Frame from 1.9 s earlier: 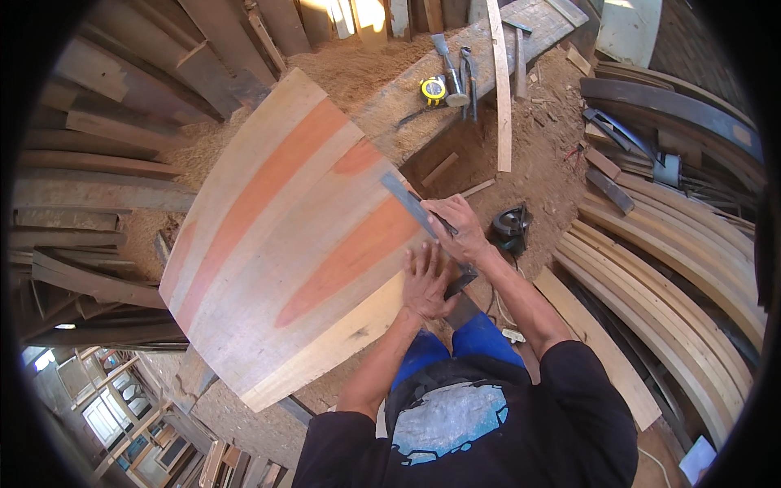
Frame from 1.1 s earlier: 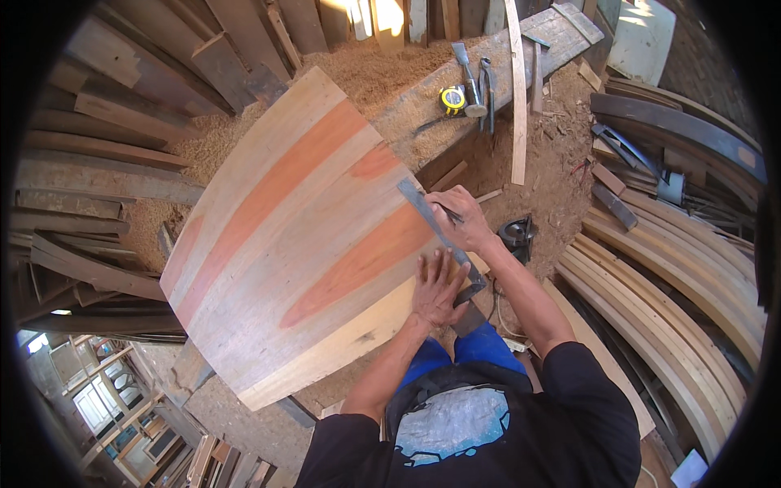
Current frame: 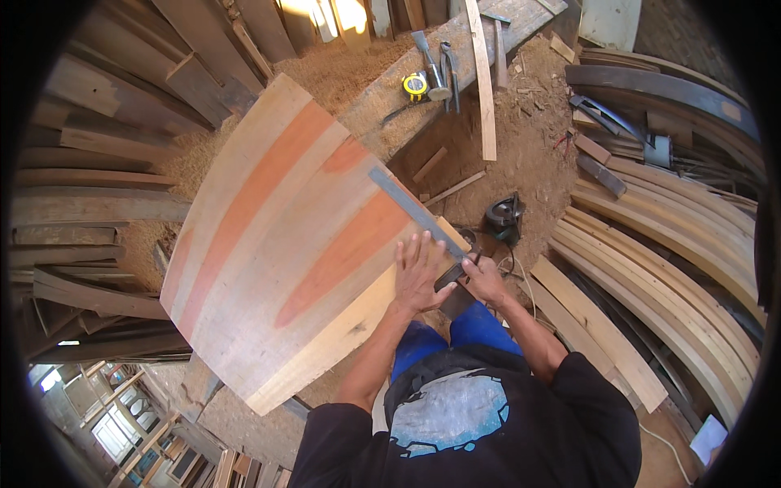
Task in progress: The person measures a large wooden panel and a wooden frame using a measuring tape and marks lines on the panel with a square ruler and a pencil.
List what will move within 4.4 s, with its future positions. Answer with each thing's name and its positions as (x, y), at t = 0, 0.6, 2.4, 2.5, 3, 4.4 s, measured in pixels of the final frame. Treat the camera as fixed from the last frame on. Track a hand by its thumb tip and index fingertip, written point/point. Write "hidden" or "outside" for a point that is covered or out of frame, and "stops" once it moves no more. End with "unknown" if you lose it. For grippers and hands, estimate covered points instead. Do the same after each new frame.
metal try square: (425, 218) (413, 103) (389, 81) stops
dark pencil: (477, 257) (447, 140) (461, 254) (440, 269) (430, 293) (462, 270)
long thin wooden strip: (483, 73) (483, 73) (328, 101) (272, 136) (259, 180) (363, 159)
left hand: (446, 282)/(438, 241) (349, 233)/(315, 218) (336, 207)/(315, 198) (287, 175)/(301, 165) (276, 167)/(284, 165) (330, 130)/(291, 121)
right hand: (465, 260)/(461, 268) (435, 137)/(432, 148) (452, 272)/(438, 252) (433, 283)/(434, 258) (427, 300)/(430, 281) (459, 281)/(463, 257)

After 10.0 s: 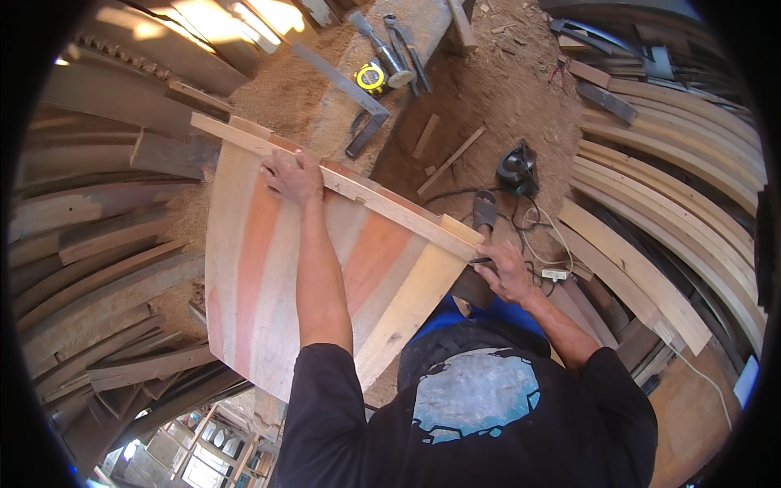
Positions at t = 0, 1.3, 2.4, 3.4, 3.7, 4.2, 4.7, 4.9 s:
dark pencil: (481, 260) (391, 151) (240, 122) (324, 158) (346, 171) (379, 190) (379, 181) (375, 182)
long thin wooden strip: (338, 183) (339, 176) (321, 165) (333, 178) stops
left hand: (299, 151)/(273, 149) (302, 159)/(283, 150) (313, 160)/(291, 149) (304, 156)/(275, 153) (303, 159)/(277, 151) (302, 159)/(275, 150) stops
right hand: (481, 270)/(481, 249) (376, 148)/(371, 138) (237, 124)/(240, 123) (328, 160)/(333, 158) (354, 173)/(361, 170) (394, 197)/(397, 194) (385, 189)/(377, 181) (384, 190)/(372, 178)

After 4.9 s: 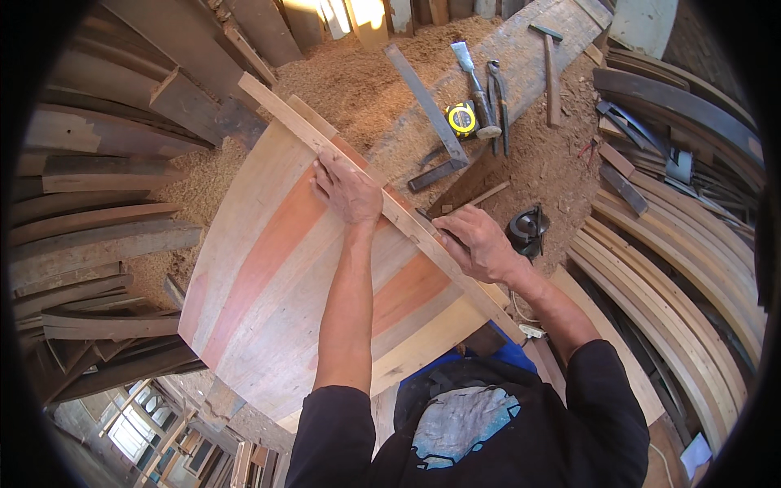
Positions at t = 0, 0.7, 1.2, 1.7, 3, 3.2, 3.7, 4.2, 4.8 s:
dark pencil: (441, 228) (441, 235) (441, 229) (385, 167) (419, 218) (443, 243) (489, 233) (477, 246) (585, 146)
long thin wooden strip: (384, 205) (384, 206) (383, 205) (383, 201) (382, 202) (383, 205) (379, 201) (369, 191) (558, 83)
left hand: (353, 170)/(324, 150) (354, 171)/(337, 155) (353, 166)/(334, 151) (362, 170)/(338, 158) (356, 171)/(340, 156) (354, 171)/(338, 156) (359, 170)/(334, 155) (347, 173)/(322, 159) (366, 226)/(332, 213)
right hand: (446, 239)/(439, 223) (446, 244)/(440, 230) (450, 244)/(442, 230) (378, 171)/(373, 154) (442, 237)/(442, 230) (467, 266)/(467, 258) (477, 271)/(477, 255) (466, 282)/(473, 269) (548, 156)/(560, 152)

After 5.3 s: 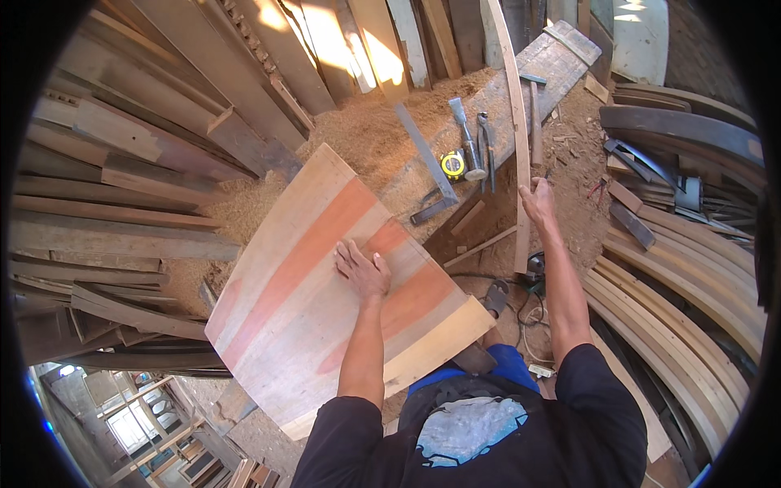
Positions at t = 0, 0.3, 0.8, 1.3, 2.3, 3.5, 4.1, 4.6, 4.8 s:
metal try square: (428, 156) (428, 156) (430, 159) (392, 185) (343, 195) (339, 177) (339, 176) (355, 185) (354, 185)
dark pencil: (545, 178) (553, 177) (464, 199) (426, 230) (379, 206) (377, 213) (378, 212) (421, 191) (422, 192)
left hand: (375, 257)/(349, 242) (377, 255)/(352, 238) (385, 258)/(376, 238) (418, 236)/(412, 212) (307, 177)/(308, 166) (329, 179)/(328, 161) stops
right hand: (521, 185)/(534, 179) (524, 188)/(538, 183) (453, 199)/(466, 200) (415, 221)/(418, 220) (381, 216)/(382, 204) (376, 216)/(373, 200) (375, 216)/(372, 200) (410, 187)/(417, 174) (415, 186)/(418, 177)

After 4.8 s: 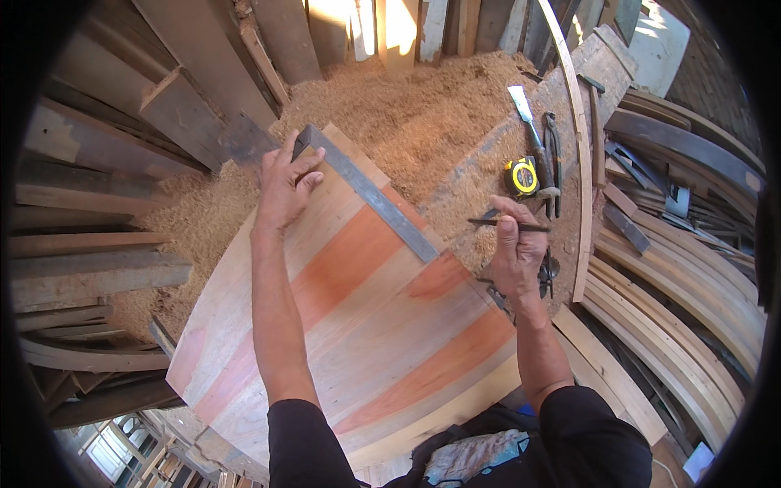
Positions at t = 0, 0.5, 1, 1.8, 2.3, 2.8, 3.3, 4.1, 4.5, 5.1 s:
metal try square: (370, 192) (363, 185) (364, 185) (367, 188) (371, 193) (371, 190) (372, 191) (372, 192) (374, 190) (296, 205)
dark pencil: (509, 224) (424, 236) (425, 239) (427, 239) (480, 209) (381, 162) (368, 152) (362, 142) (402, 197) (448, 314)
left hand: (321, 178)/(323, 153) (324, 179)/(324, 154) (324, 181)/(324, 153) (326, 180)/(326, 153) (322, 179)/(323, 155) (353, 178)/(324, 155) (352, 178)/(326, 155) (355, 177)/(328, 153) (355, 178)/(328, 154) (269, 215)/(261, 208)
right hand: (503, 216)/(497, 198) (422, 250)/(418, 232) (420, 251)/(416, 233) (425, 250)/(423, 232) (474, 206)/(473, 192) (378, 165)/(374, 152) (364, 150)/(359, 147) (356, 145)/(345, 138) (398, 196)/(393, 193) (450, 327)/(444, 311)

